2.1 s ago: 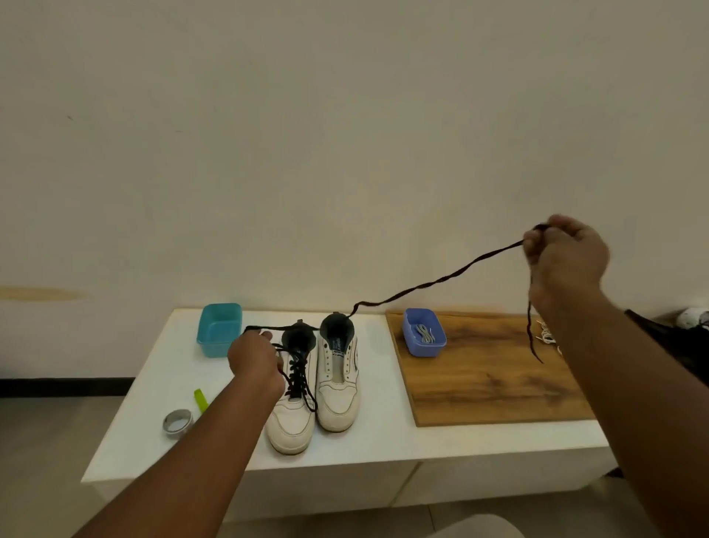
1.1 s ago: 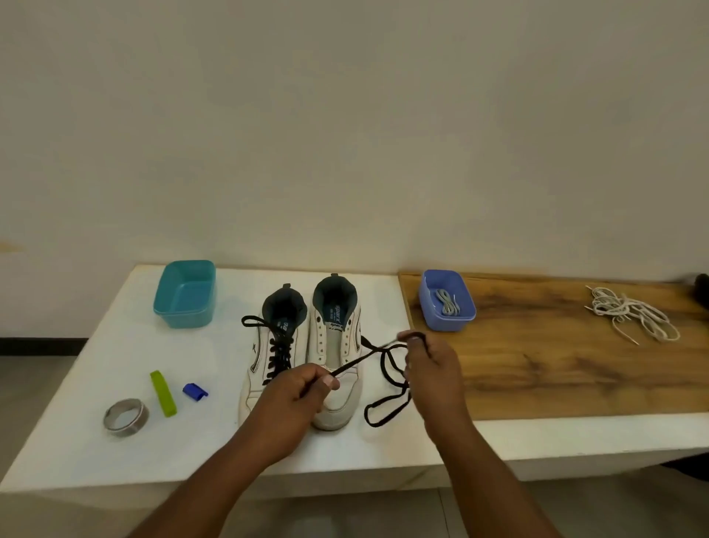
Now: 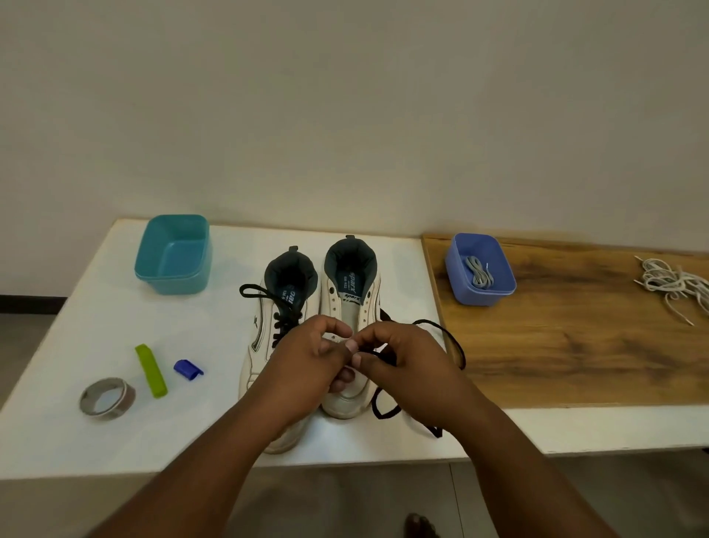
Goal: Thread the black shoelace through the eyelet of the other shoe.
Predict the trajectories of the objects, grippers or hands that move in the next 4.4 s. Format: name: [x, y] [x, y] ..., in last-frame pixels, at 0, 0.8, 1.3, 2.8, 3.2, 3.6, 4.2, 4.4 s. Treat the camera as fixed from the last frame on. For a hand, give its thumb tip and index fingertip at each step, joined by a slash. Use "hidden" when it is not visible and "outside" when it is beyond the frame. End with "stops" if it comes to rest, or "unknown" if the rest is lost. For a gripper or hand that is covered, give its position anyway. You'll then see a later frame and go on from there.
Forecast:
black shoelace: [427, 328] [394, 397] [441, 328] [443, 330] [444, 329] [451, 353] [435, 353] [435, 354]
white sneaker with black laces: [279, 333] [279, 333] [279, 333] [287, 303] [266, 311] stops
left hand: [353, 338]/[353, 332] [353, 341]/[365, 322] [357, 348]/[370, 326] [315, 316]/[269, 265] [356, 343]/[353, 343] [357, 341]/[353, 341] [346, 339]/[345, 335] [341, 334]/[340, 333]
right hand: [353, 353]/[346, 348] [388, 335]/[381, 340] [380, 340]/[373, 345] [378, 341]/[375, 345] [377, 341]/[373, 345] [362, 342]/[371, 306] [340, 365]/[344, 315] [332, 372]/[345, 315]

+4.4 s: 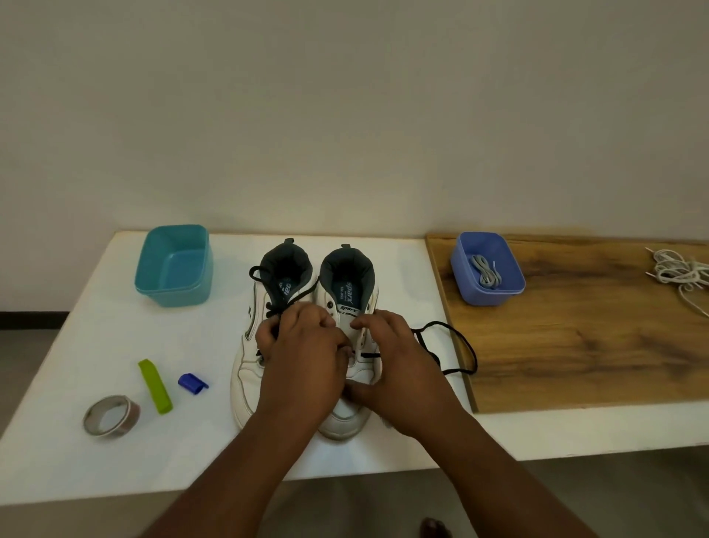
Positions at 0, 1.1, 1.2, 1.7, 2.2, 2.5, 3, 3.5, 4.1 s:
black shoelace: [443, 358] [454, 351] [441, 351] [443, 359] [431, 367] [428, 366] [431, 369] [433, 365] [312, 338]
left hand: [346, 342]/[345, 340] [331, 323]/[335, 321] [325, 335]/[325, 320] [324, 336]/[318, 328] [326, 333]/[325, 334] [324, 339]/[323, 329] [329, 335]/[324, 324] [322, 326]/[319, 322] [235, 288]/[251, 286]
right hand: [338, 381]/[349, 322] [352, 330]/[340, 326] [350, 337]/[343, 339] [349, 346]/[346, 345] [336, 347]/[332, 350] [344, 349]/[334, 347] [341, 354]/[334, 348] [350, 343]/[339, 328] [318, 369]/[344, 339]

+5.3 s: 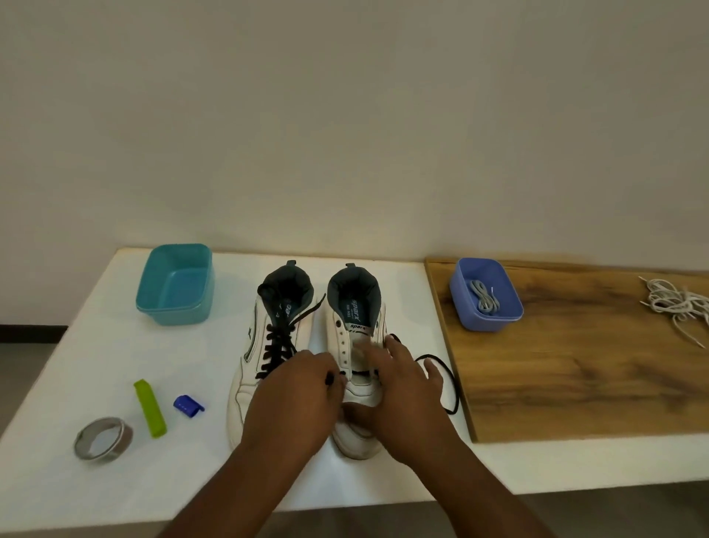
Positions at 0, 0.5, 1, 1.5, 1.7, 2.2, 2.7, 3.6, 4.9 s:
black shoelace: [360, 374] [407, 352] [353, 372] [357, 371] [354, 371] [319, 387] [344, 378] [331, 391] [369, 356]
left hand: [348, 366]/[343, 370] [316, 326]/[324, 348] [283, 320]/[300, 306] [294, 319]/[307, 308] [314, 318]/[327, 315] [324, 340]/[343, 328] [321, 325]/[345, 314] [338, 338]/[349, 326] [309, 353]/[333, 338]
right hand: [335, 401]/[356, 339] [332, 403]/[347, 351] [384, 362]/[384, 346] [409, 366]/[422, 341] [407, 373]/[407, 362] [332, 368]/[318, 367] [362, 330]/[356, 319] [350, 341]/[337, 331] [413, 272]/[397, 268]

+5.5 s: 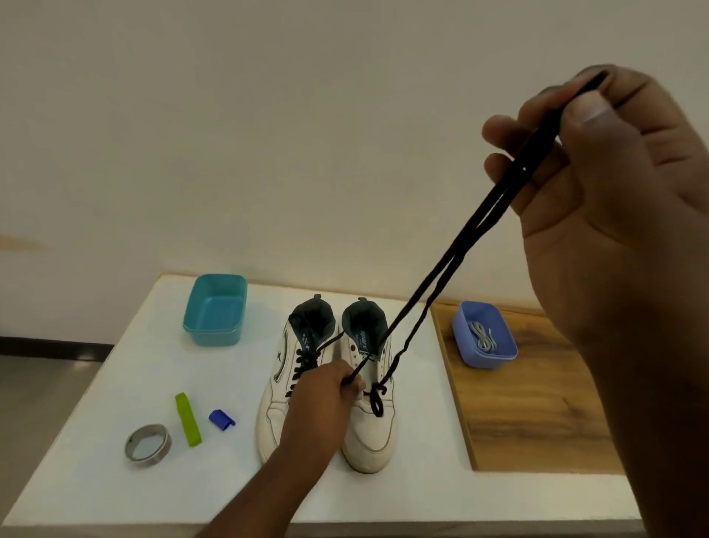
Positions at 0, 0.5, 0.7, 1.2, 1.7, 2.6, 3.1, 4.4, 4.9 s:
black shoelace: [438, 283] hidden hidden hidden [478, 213] hidden hidden [399, 410] [413, 436]

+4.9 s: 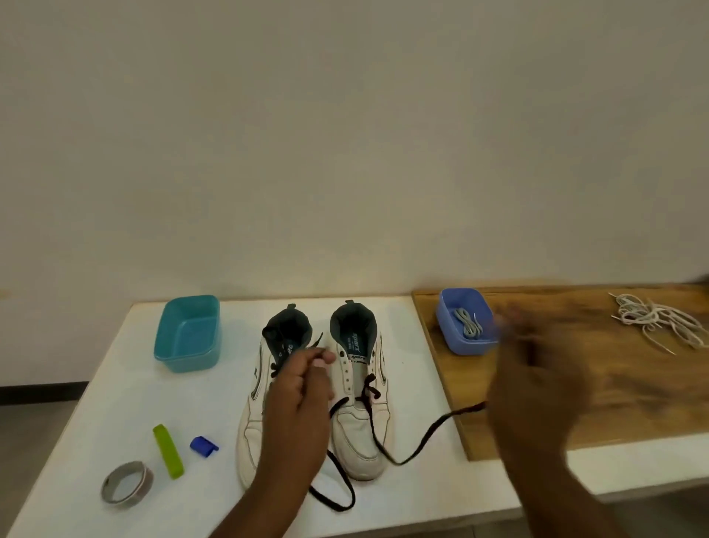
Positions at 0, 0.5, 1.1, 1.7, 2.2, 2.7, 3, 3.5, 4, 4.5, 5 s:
black shoelace: [382, 441] [396, 414] [361, 397] [383, 404] [397, 398] [380, 405] [385, 403] [376, 407] [383, 400] [382, 407] [381, 411]
left hand: [315, 360]/[338, 356] [341, 379]/[351, 372] [348, 377]/[352, 375] [364, 383]/[371, 386] [382, 402]/[365, 390] [375, 411]/[355, 385] [374, 416]/[355, 390] [372, 412]/[355, 383] [370, 418]/[351, 387] [354, 389]/[344, 371] [340, 390]/[352, 374]
right hand: [501, 315]/[501, 304] [482, 343]/[471, 344] [364, 388]/[373, 392] [384, 387]/[378, 395] [442, 355]/[429, 348] [384, 383]/[384, 386] [491, 330]/[494, 318] [372, 397]/[377, 395] [411, 363]/[408, 349] [402, 362]/[392, 346] [375, 446]/[390, 430]

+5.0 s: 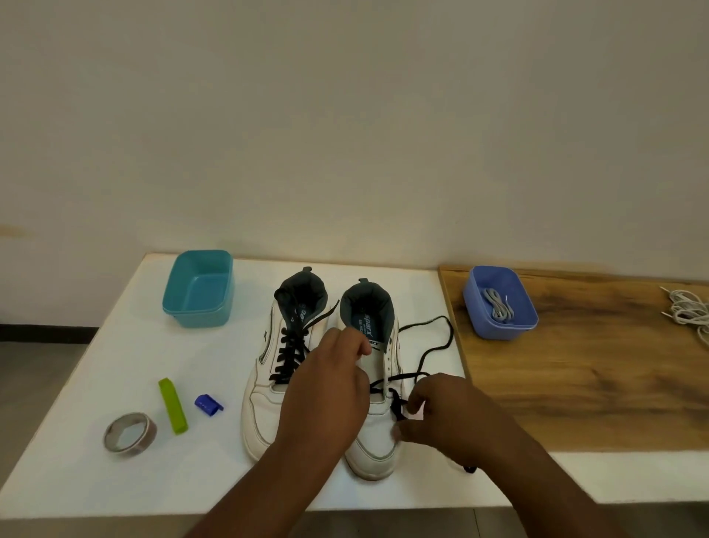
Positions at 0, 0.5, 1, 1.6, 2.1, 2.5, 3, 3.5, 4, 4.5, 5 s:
black shoelace: [397, 390] [414, 393] [404, 396] [402, 357] [400, 350] [428, 390] [382, 408] [380, 409] [382, 397] [377, 397] [367, 399]
white sneaker with empty eyelets: [371, 379] [368, 363] [368, 363] [368, 363] [368, 363] [368, 363] [368, 363] [368, 363] [368, 363] [368, 363] [356, 378]
left hand: [355, 364]/[369, 348] [409, 388]/[418, 373] [396, 395]/[409, 387] [392, 343]/[429, 366] [414, 371]/[417, 395] [443, 463]/[421, 473] [374, 352]/[383, 368] [365, 359]/[374, 365] [356, 344]/[360, 378] [329, 354]/[338, 362] [344, 379]/[350, 374]
right hand: [388, 427]/[405, 411] [418, 408]/[424, 392] [403, 411]/[416, 419] [373, 403]/[376, 407] [401, 338]/[372, 375] [453, 319]/[426, 326] [390, 356]/[386, 370] [378, 364]/[363, 361] [361, 372]/[354, 375] [383, 366]/[378, 362] [369, 380]/[366, 383]

